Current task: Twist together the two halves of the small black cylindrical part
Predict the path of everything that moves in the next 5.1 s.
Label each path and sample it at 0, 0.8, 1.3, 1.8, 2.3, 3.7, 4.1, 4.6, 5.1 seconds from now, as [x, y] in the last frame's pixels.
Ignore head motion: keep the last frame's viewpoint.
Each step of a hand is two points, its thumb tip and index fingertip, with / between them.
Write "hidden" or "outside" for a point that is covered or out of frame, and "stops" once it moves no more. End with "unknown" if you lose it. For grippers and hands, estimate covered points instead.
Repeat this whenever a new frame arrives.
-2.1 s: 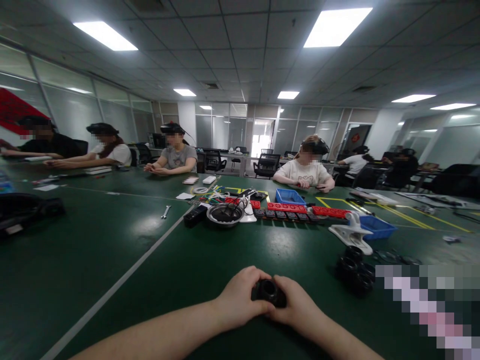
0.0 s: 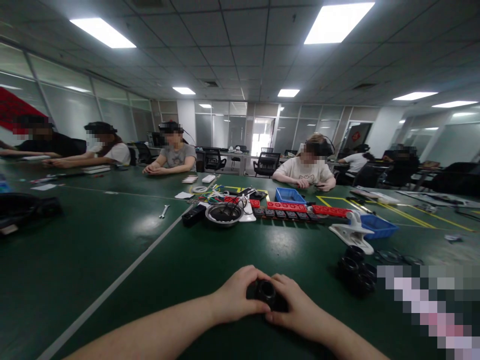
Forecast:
left hand: [269, 314]/[271, 285] [268, 312]/[268, 283] [272, 314]/[269, 285] [268, 311]/[272, 282] [271, 310]/[266, 280] [267, 306]/[271, 273] [270, 314]/[269, 282] [269, 310]/[273, 280] [270, 310]/[266, 281]
right hand: [267, 318]/[262, 295] [265, 323]/[263, 294] [268, 312]/[271, 298] [267, 317]/[264, 293] [266, 306]/[272, 298] [270, 312]/[265, 294] [265, 312]/[270, 301] [268, 313]/[262, 290] [264, 308]/[270, 295]

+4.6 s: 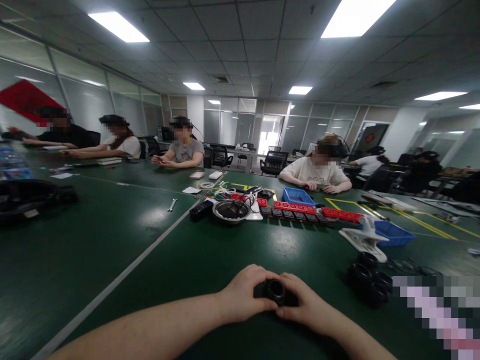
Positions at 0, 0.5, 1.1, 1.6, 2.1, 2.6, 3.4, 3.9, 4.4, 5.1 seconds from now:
right hand: [275, 315]/[268, 290] [270, 309]/[277, 296] [273, 312]/[276, 299] [269, 315]/[271, 293] [272, 312]/[276, 297] [276, 314]/[269, 294] [277, 313]/[270, 294] [271, 309]/[268, 289] [271, 306]/[276, 296] [272, 311]/[277, 297]

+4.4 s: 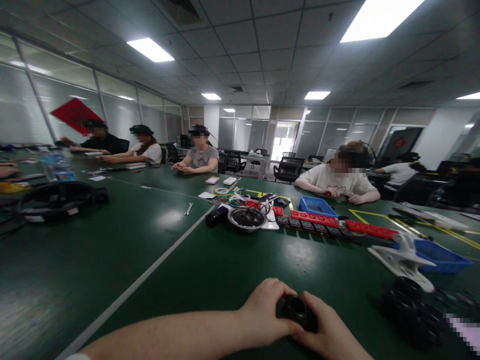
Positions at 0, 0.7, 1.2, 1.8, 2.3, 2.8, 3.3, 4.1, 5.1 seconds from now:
left hand: [302, 339]/[294, 300] [296, 335]/[298, 304] [292, 330]/[298, 304] [293, 328]/[298, 305] [294, 322]/[297, 302] [293, 327]/[303, 304] [292, 325]/[294, 294] [290, 318]/[302, 297] [293, 312]/[299, 295]
right hand: [291, 329]/[297, 318] [294, 336]/[299, 319] [299, 346]/[291, 314] [290, 342]/[292, 310] [290, 326]/[301, 321] [302, 342]/[297, 317] [286, 344]/[294, 305] [303, 331]/[289, 304] [287, 328]/[287, 304]

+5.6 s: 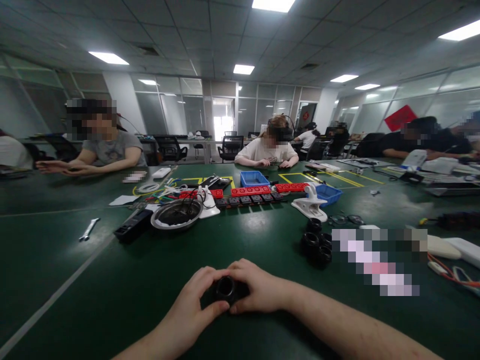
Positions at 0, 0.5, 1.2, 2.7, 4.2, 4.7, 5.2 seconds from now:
left hand: [224, 301]/[232, 279] [224, 298]/[228, 274] [228, 311]/[223, 284] [228, 309]/[225, 280] [228, 305]/[228, 279] [221, 301]/[229, 276] [225, 306]/[228, 283]
right hand: [229, 319]/[220, 284] [217, 319]/[225, 283] [224, 315]/[231, 296] [221, 317]/[232, 292] [229, 318]/[232, 289] [229, 321]/[224, 287] [222, 324]/[234, 291]

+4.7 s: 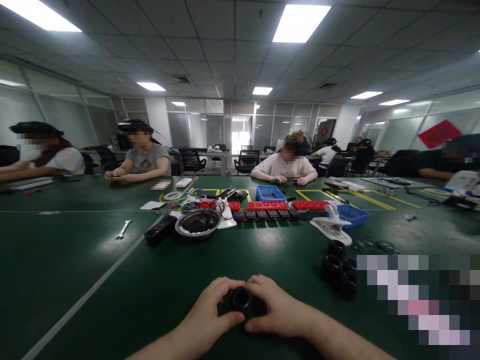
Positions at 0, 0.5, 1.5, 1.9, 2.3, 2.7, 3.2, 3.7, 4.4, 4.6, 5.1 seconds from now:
left hand: [238, 315]/[246, 290] [241, 321]/[245, 298] [240, 319]/[248, 294] [243, 322]/[248, 294] [243, 322]/[249, 292] [244, 329]/[244, 293] [247, 328]/[248, 293] [243, 319]/[243, 288] [248, 323]/[243, 289] [248, 326]/[240, 292] [246, 336]/[238, 285]
right hand: [246, 338]/[240, 301] [238, 341]/[250, 307] [241, 346]/[240, 303] [243, 335]/[247, 306] [244, 343]/[237, 299] [239, 332]/[247, 308] [247, 331]/[242, 307] [236, 329]/[236, 293] [242, 326]/[237, 305] [239, 321]/[237, 306] [243, 350]/[235, 287]

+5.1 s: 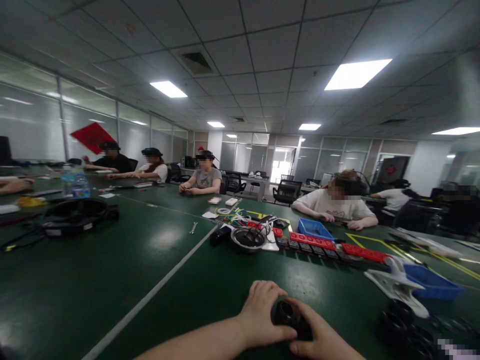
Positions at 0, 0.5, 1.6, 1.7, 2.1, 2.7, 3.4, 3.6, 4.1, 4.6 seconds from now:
left hand: [293, 341]/[287, 297] [292, 317]/[289, 298] [258, 264]/[261, 260] [258, 265]/[254, 249] [271, 298]/[261, 270] [260, 276]/[247, 253] [259, 270]/[252, 260] [257, 256]/[259, 254] [280, 279]/[283, 271] [286, 322]/[295, 303]
right hand: [291, 349]/[283, 300] [292, 330]/[280, 306] [307, 287]/[297, 289] [307, 289]/[304, 271] [288, 309]/[297, 285] [301, 297]/[316, 282] [305, 291]/[309, 285] [314, 283]/[308, 276] [302, 310]/[287, 285] [293, 335]/[283, 317]

